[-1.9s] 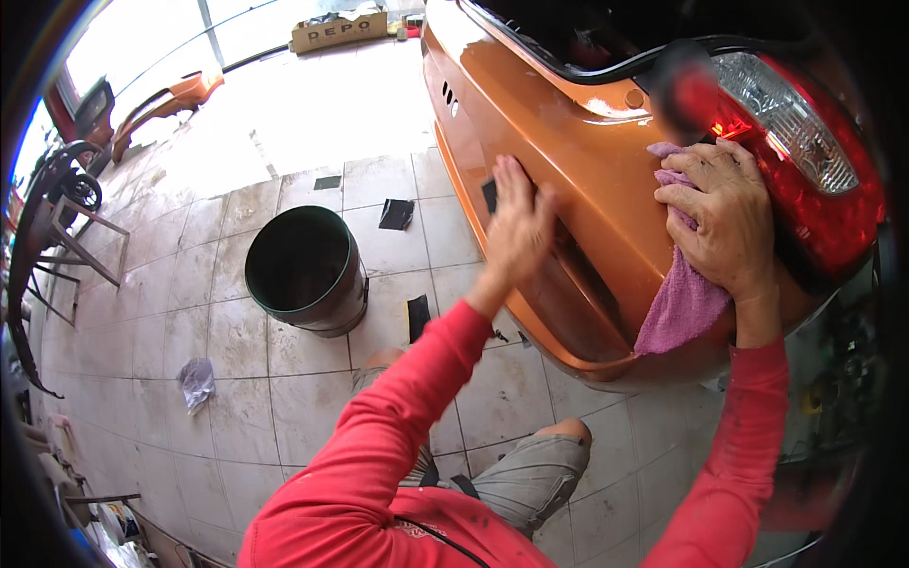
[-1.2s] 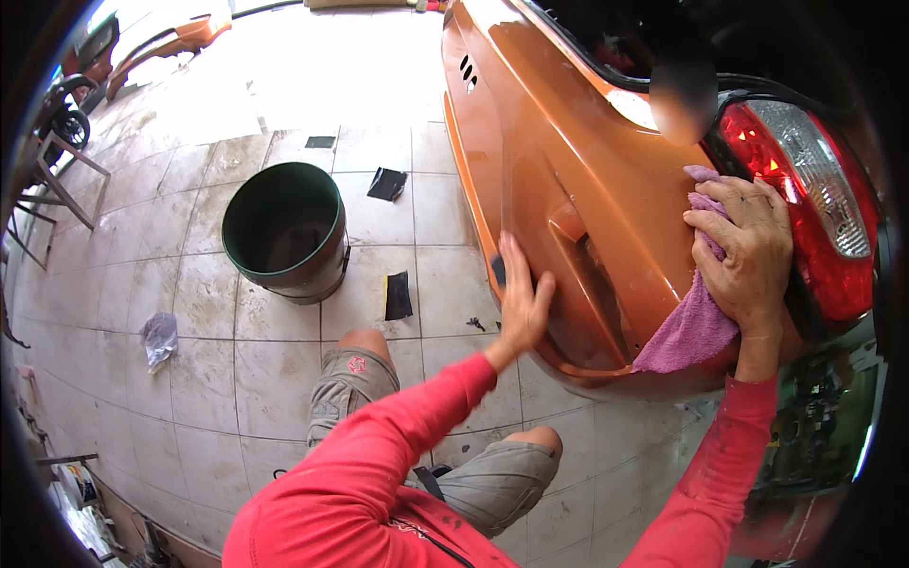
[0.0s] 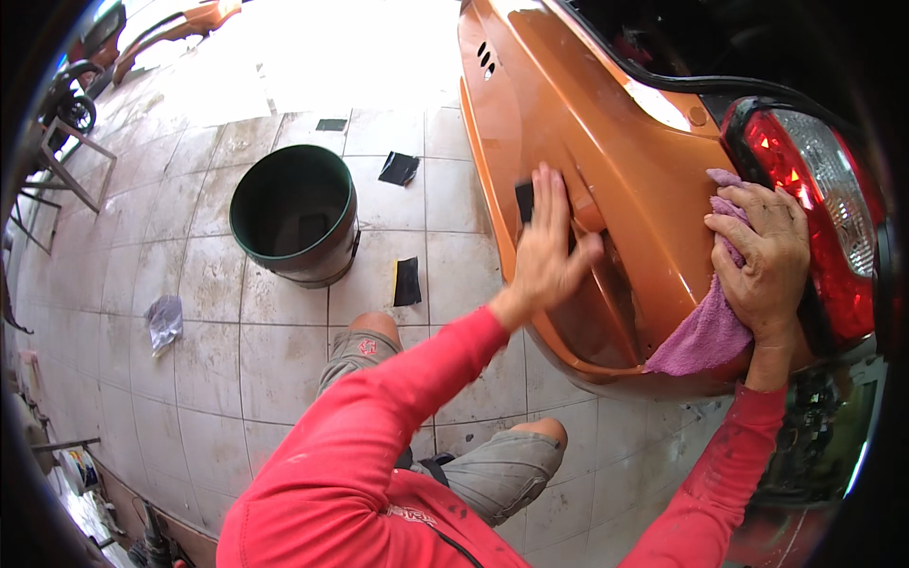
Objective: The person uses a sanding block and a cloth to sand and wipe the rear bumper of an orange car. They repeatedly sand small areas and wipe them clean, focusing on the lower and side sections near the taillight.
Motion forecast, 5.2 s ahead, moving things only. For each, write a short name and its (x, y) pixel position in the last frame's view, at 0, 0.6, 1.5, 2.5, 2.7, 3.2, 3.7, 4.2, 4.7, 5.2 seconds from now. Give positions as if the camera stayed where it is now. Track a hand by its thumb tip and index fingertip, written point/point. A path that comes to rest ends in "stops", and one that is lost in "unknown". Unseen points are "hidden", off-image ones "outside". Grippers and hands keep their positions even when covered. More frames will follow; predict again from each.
pink cloth: (706, 329) (702, 316) (702, 320) (704, 329) (703, 327) (699, 322) (709, 332) (707, 313) (290, 241) (282, 230)
black sanding block: (527, 200) (474, 80) (489, 75) (509, 176) (512, 170) (489, 114) hidden hidden hidden hidden
left hand: (590, 217)/(547, 155) (520, 86)/(515, 59) (534, 91)/(517, 57) (560, 179)/(523, 138) (557, 180)/(543, 141) (543, 129)/(524, 95) (497, 147)/(486, 125) (330, 251)/(310, 250) (316, 285)/(304, 244) (314, 287)/(316, 277)
right hand: (726, 234)/(721, 216) (719, 221)/(715, 203) (717, 226)/(715, 212) (720, 235)/(719, 222) (719, 231)/(717, 216) (719, 228)/(716, 212) (726, 229)/(721, 209) (714, 209)/(715, 197) (296, 252)/(311, 210) (412, 397)/(420, 375)

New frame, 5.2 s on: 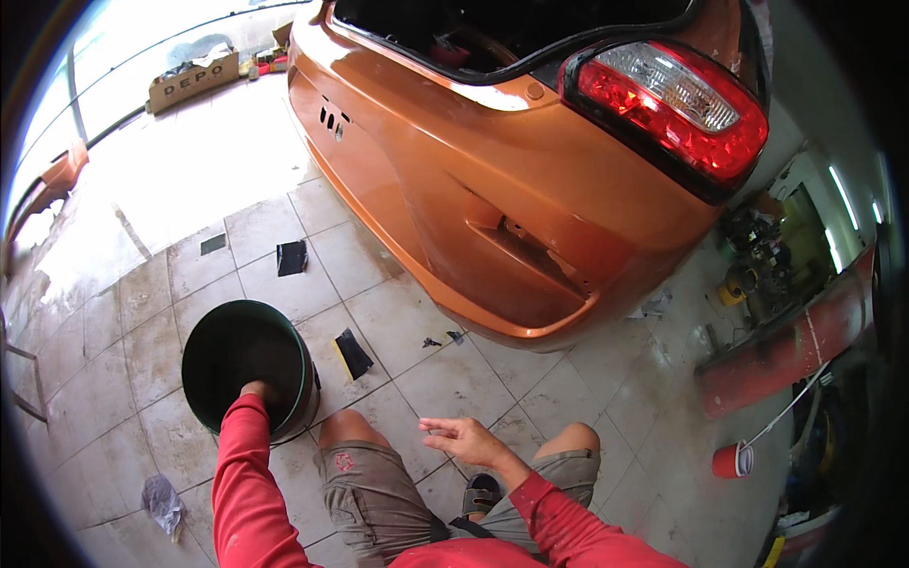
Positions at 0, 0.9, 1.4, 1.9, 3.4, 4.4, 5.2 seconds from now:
pink cloth: (231, 357) (210, 348) (185, 373) (633, 46) (612, 54) (613, 51) (615, 59)
black sanding block: hidden hidden hidden hidden (497, 216) (515, 177) (506, 207)
left hand: (276, 401)/(271, 391) (194, 384)/(185, 377) (270, 414)/(255, 397) (395, 343)/(384, 339) (523, 204)/(493, 177) (567, 189)/(537, 153) (543, 199)/(505, 171)
right hand: (421, 442)/(415, 421) (199, 340)/(200, 337) (197, 384)/(195, 377) (629, 61)/(622, 48) (608, 44)/(605, 50) (621, 55)/(606, 46) (623, 60)/(612, 56)

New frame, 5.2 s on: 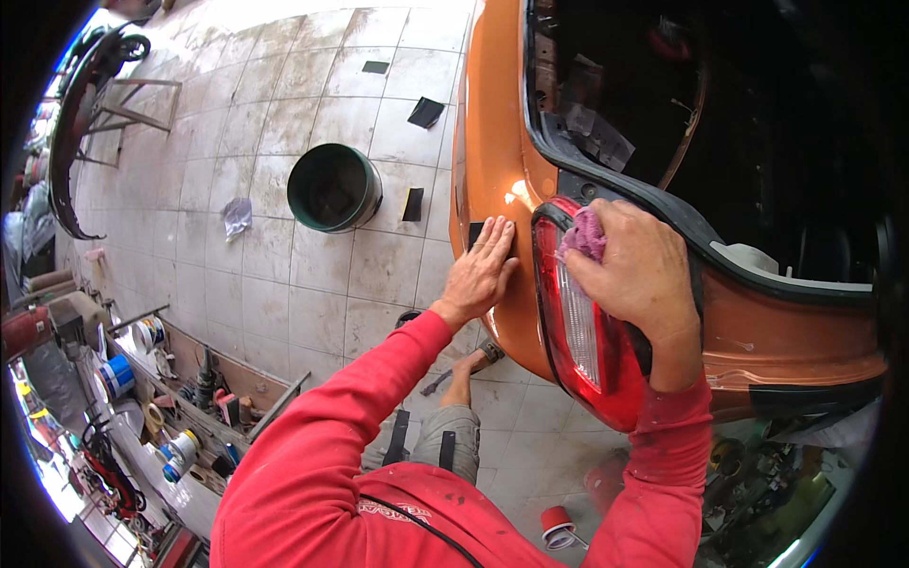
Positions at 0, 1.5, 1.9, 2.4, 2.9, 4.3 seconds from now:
black sanding block: (477, 234) (490, 222) (497, 229) (479, 145) (482, 141) (491, 157)
left hand: (511, 248)/(507, 210) (497, 236)/(502, 203) (495, 243)/(504, 210) (474, 176)/(490, 143) (496, 174)/(502, 144) (504, 191)/(523, 177)

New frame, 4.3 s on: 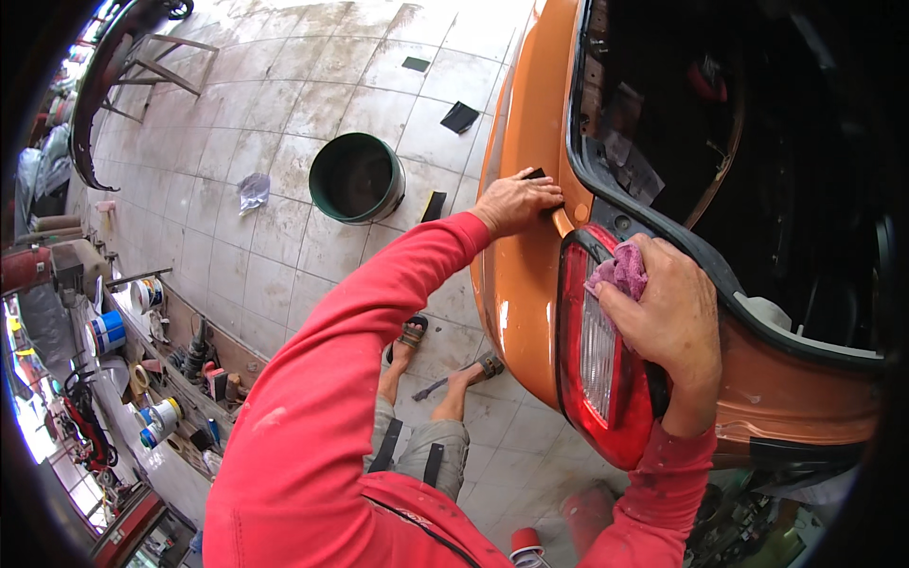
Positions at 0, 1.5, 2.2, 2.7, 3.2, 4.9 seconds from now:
pink cloth: (621, 271) (630, 258) (628, 248) (612, 256) (623, 261) (626, 295)
black sanding block: (538, 182) (582, 192) (571, 233) (547, 239) (520, 181) (536, 294)
left hand: (545, 217)/(566, 207) (568, 234)/(579, 225) (546, 256)/(534, 200) (504, 218)/(527, 199) (512, 176)/(522, 167) (558, 314)/(568, 279)
right hand: (613, 286)/(634, 268) (576, 275)/(633, 275) (593, 248)/(620, 255) (577, 267)/(605, 255) (591, 278)/(627, 258) (619, 306)/(630, 284)

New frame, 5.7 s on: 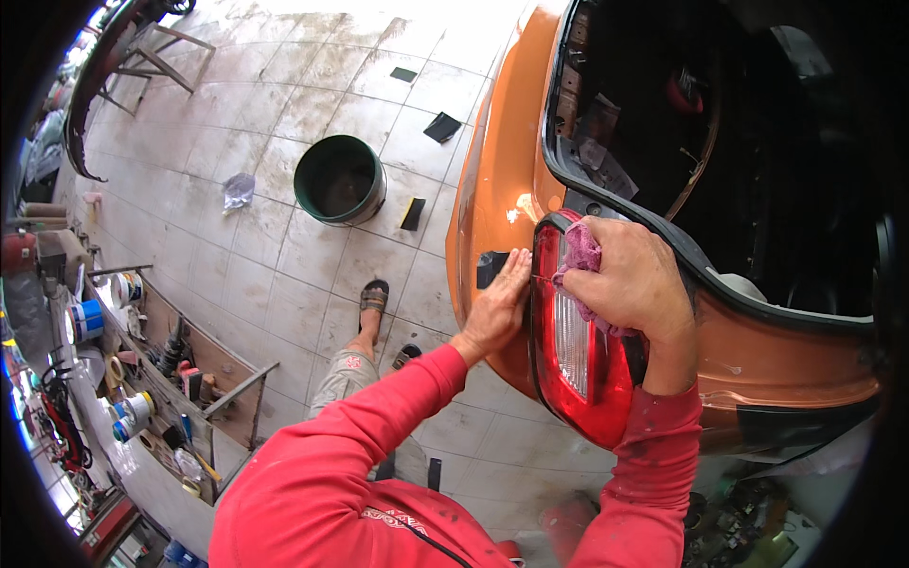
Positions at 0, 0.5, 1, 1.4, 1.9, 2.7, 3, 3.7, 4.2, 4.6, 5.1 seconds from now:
pink cloth: (581, 253) (580, 264) (574, 259) (578, 265) (573, 266) (580, 268) (578, 263) (581, 265) (592, 282) (586, 286) (582, 273)
black sanding block: (494, 268) (461, 287) (452, 238) (458, 291) (453, 286) (467, 277) (462, 251) (482, 323) (489, 283) (487, 274) (461, 269)
left hand: (518, 286)/(529, 254) (510, 308)/(492, 267) (505, 254)/(482, 216) (511, 321)/(490, 276) (506, 317)/(485, 271) (506, 306)/(501, 268) (506, 273)/(490, 232) (505, 364)/(518, 334) (527, 321)/(527, 284) (527, 313)/(526, 274) (507, 288)/(498, 252)
right hand: (577, 272)/(588, 249) (576, 278)/(576, 256) (576, 275)/(575, 256) (579, 282)/(583, 267) (576, 280)/(581, 265) (584, 281)/(586, 265) (582, 278)/(583, 264) (581, 282)/(584, 269) (578, 306)/(594, 290) (571, 310)/(595, 298) (568, 291)/(585, 273)

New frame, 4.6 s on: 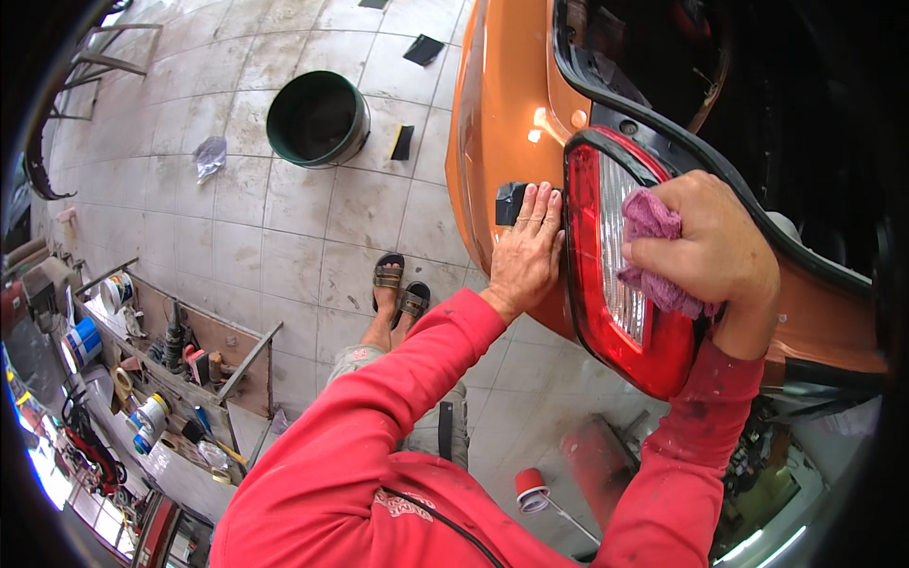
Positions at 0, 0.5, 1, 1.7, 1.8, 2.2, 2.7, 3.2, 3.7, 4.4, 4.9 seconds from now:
pink cloth: (650, 224) (645, 209) (636, 224) (628, 230) (633, 236) (640, 232) (664, 232) (658, 231) (656, 230) (649, 224) (629, 230)
black sanding block: (513, 203) (481, 198) (496, 253) (512, 255) (527, 304) (511, 266) (533, 279) (541, 294) (546, 302) (540, 201) (494, 199)
left hand: (559, 246)/(556, 202) (534, 218)/(523, 178) (541, 272)/(534, 238) (551, 270)/(547, 238) (556, 320)/(564, 293) (528, 280)/(536, 252) (548, 296)/(560, 270) (552, 310)/(564, 283) (562, 309)/(562, 274) (554, 236)/(554, 187) (520, 221)/(519, 185)
right hand: (638, 251)/(656, 238) (632, 229)/(644, 208) (626, 221)/(636, 196) (621, 216)/(626, 191) (629, 217)/(637, 193) (632, 212)/(641, 194) (646, 219)/(655, 203) (645, 218)/(646, 198) (640, 219)/(641, 198) (629, 216)/(638, 187) (624, 216)/(632, 184)

